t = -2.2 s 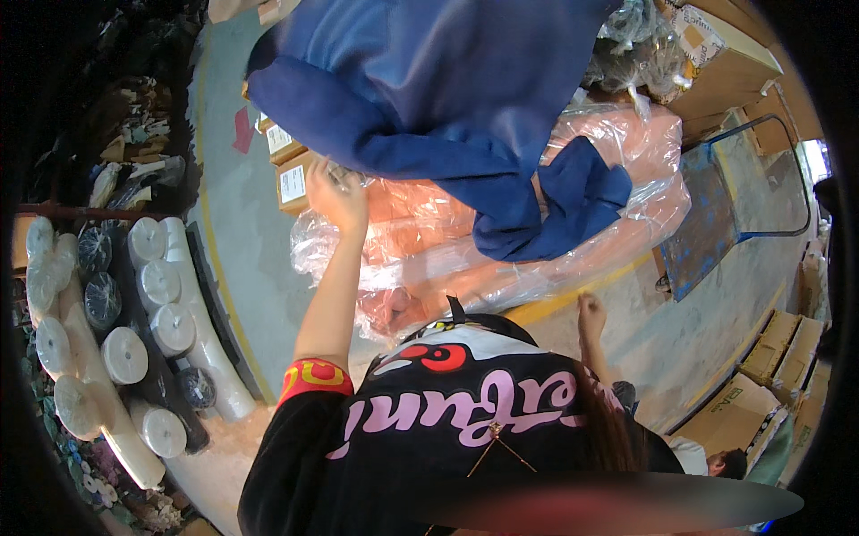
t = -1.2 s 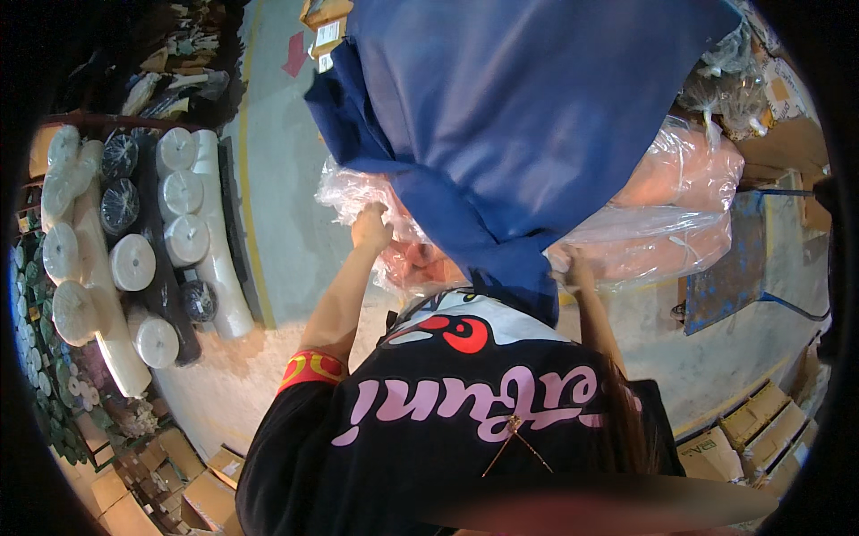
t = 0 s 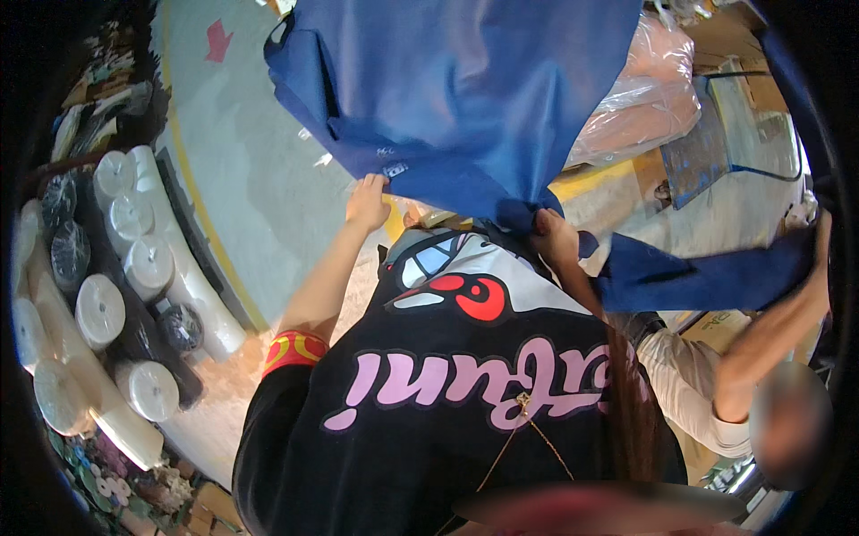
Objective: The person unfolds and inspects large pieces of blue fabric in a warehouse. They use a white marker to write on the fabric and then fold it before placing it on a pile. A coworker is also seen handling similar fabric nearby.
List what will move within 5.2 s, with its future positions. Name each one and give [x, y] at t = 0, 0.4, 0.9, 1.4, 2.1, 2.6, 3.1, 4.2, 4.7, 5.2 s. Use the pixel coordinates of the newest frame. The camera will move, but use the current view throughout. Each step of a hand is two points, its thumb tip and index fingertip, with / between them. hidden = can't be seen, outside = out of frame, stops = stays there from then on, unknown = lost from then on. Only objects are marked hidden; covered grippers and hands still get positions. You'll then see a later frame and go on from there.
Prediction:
large blue leather hide: [456, 94] [430, 89] outside [508, 101] stops
large blue leather hide: [718, 275] [718, 275] [718, 275] [585, 14] [610, 43] outside outside [610, 57] [578, 109] hidden
left hand: [384, 202]/[385, 182] [416, 157]/[417, 155] [429, 126]/[425, 118] [491, 29]/[474, 7] [528, 48]/[519, 48] unknown
right hand: [536, 230]/[541, 224] [532, 217]/[545, 207] [523, 211]/[536, 203] [636, 65]/[650, 42] [702, 64]/[698, 52] unknown

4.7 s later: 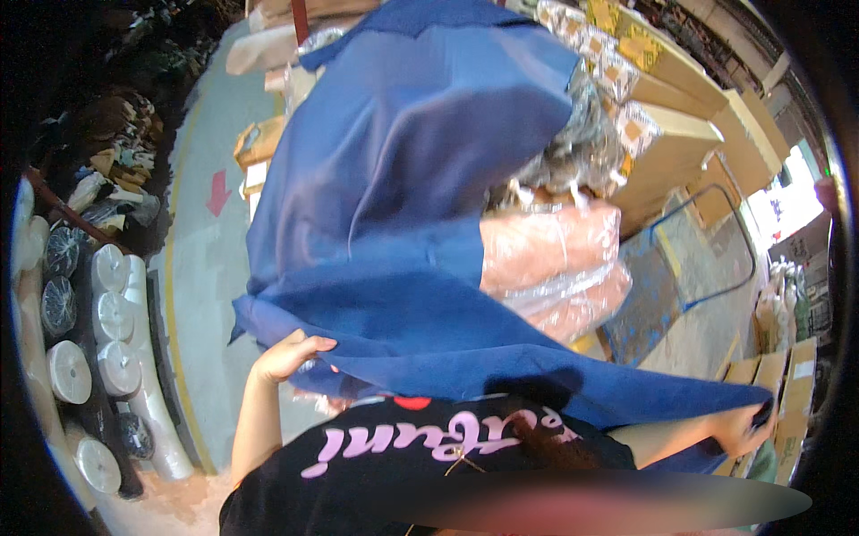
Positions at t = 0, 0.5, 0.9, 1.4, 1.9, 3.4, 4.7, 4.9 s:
large blue leather hide: [470, 342] [461, 163] [407, 168] [413, 196] [372, 298] [384, 337] [331, 415] [313, 426]
left hand: [329, 342]/[339, 352] [349, 126]/[336, 96] [353, 316]/[331, 273] [334, 281]/[328, 266] [343, 395]/[341, 376] [309, 388]/[314, 414] [302, 516]/[307, 519] [291, 523]/[298, 523]
right hand: [773, 397]/[774, 406] outside [480, 289]/[480, 275] [461, 370]/[460, 359] [457, 362]/[450, 352] [428, 415]/[436, 419] [413, 447]/[416, 460] [424, 456]/[430, 463]

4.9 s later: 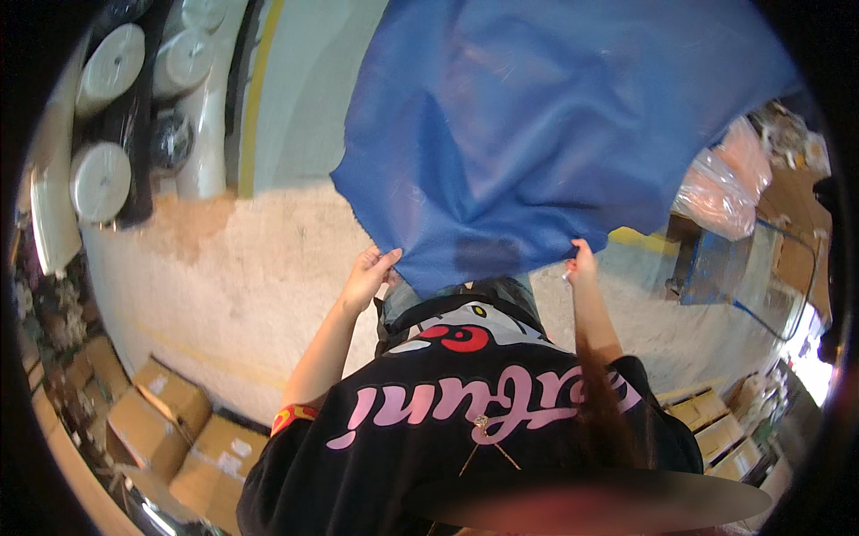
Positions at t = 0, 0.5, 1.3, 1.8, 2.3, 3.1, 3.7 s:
large blue leather hide: [537, 121] [620, 92] [700, 24] [624, 35] [749, 27] hidden [653, 48]
white marker stick: [566, 275] [563, 352] [739, 183] hidden hidden hidden hidden
left hand: [397, 250]/[404, 254] [431, 186]/[436, 199] outside outside/[474, 19] unknown
right hand: [577, 233]/[577, 244] [594, 325]/[582, 333] [768, 168]/[759, 153] [654, 188]/[637, 187] [811, 249]/[807, 242] [750, 450]/[754, 437] [801, 140]/[789, 134]

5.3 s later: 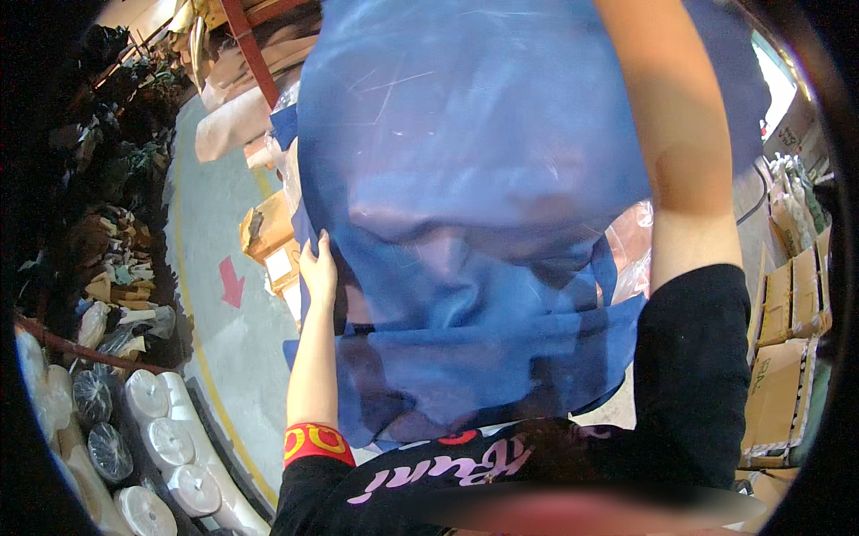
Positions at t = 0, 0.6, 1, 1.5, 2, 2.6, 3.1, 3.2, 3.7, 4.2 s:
large blue leather hide: [470, 221] [454, 311] [480, 354] [479, 366] [495, 358] [512, 472] [515, 412] [505, 394] [490, 377] [507, 374]
white marker stick: hidden hidden hidden [613, 399] [654, 422] [663, 396] [669, 373] [655, 352] hidden hidden
left hand: [320, 236]/[317, 235] [392, 431]/[400, 398] [361, 435]/[352, 396] [317, 418]/[323, 410] [425, 461]/[425, 429] outside [385, 468]/[386, 456] [373, 412]/[363, 410] [425, 464]/[412, 425] [422, 460]/[430, 445]

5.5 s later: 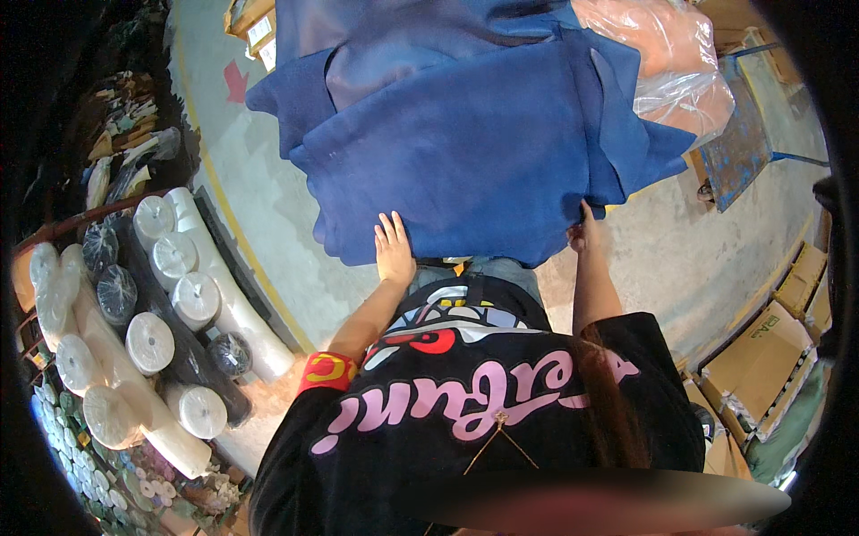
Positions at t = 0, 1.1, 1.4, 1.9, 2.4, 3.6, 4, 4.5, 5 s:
large blue leather hide: [463, 154] [465, 148] [459, 145] [459, 145] [459, 145] [459, 145] [459, 145] [462, 133] [488, 125]
white marker stick: hidden [468, 167] [425, 116] [447, 122] [462, 113] [475, 127] [489, 97] [482, 133] [582, 212]
left hand: [405, 251]/[396, 215] [386, 228]/[392, 240] [389, 230]/[411, 255] [389, 231]/[411, 253] [389, 232]/[410, 252] [388, 230]/[409, 251] [389, 232]/[408, 249] [385, 222]/[402, 233] [358, 201]/[366, 199]
right hand: [583, 198]/[573, 211] [465, 169]/[468, 158] [423, 120]/[429, 115] [442, 126]/[447, 124] [454, 112]/[460, 110] [470, 126]/[477, 125] [479, 100]/[487, 100] [479, 133]/[482, 130] [579, 186]/[566, 198]

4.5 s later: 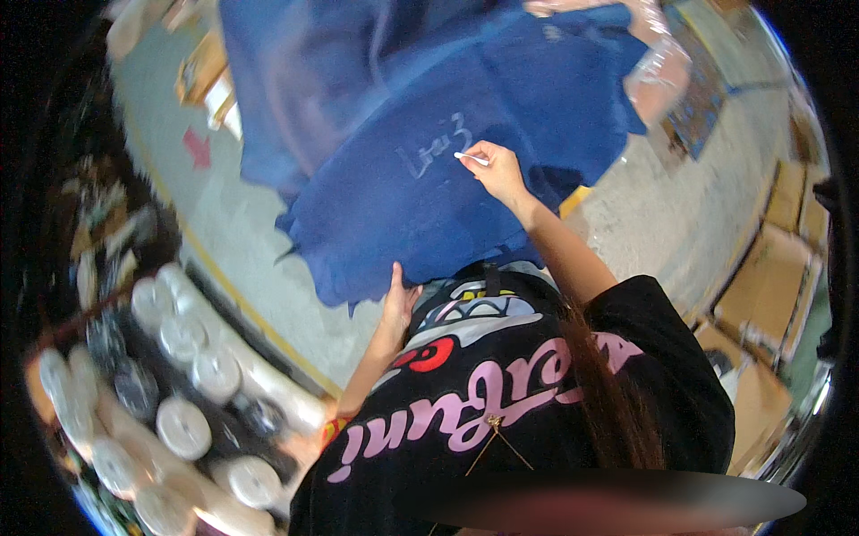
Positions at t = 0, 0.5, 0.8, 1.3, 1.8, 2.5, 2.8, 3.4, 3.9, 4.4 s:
large blue leather hide: [322, 74] [322, 74] [322, 74] [322, 74] [322, 74] [322, 74] [395, 99] [401, 121] [393, 150] [379, 179]
large blue leather hide: [450, 161] [474, 148] [484, 147] [647, 173] [681, 61] [618, 86] [613, 88] [612, 116] stops
white marker stick: [471, 158] [573, 205] hidden hidden hidden [614, 84] [628, 114] [609, 275] [560, 310] [504, 305]
left hand: [394, 261]/[411, 267] [368, 250]/[373, 245] [385, 257]/[364, 228] [585, 104]/[554, 81] [703, 189]/[713, 159] [428, 206]/[421, 198] [368, 250]/[353, 248] [347, 221]/[362, 242] [335, 276]/[340, 270] [261, 333]/[274, 318]
right hand: [469, 159]/[471, 154] [566, 182]/[556, 195] [553, 168]/[541, 166] [760, 198]/[752, 187] unknown

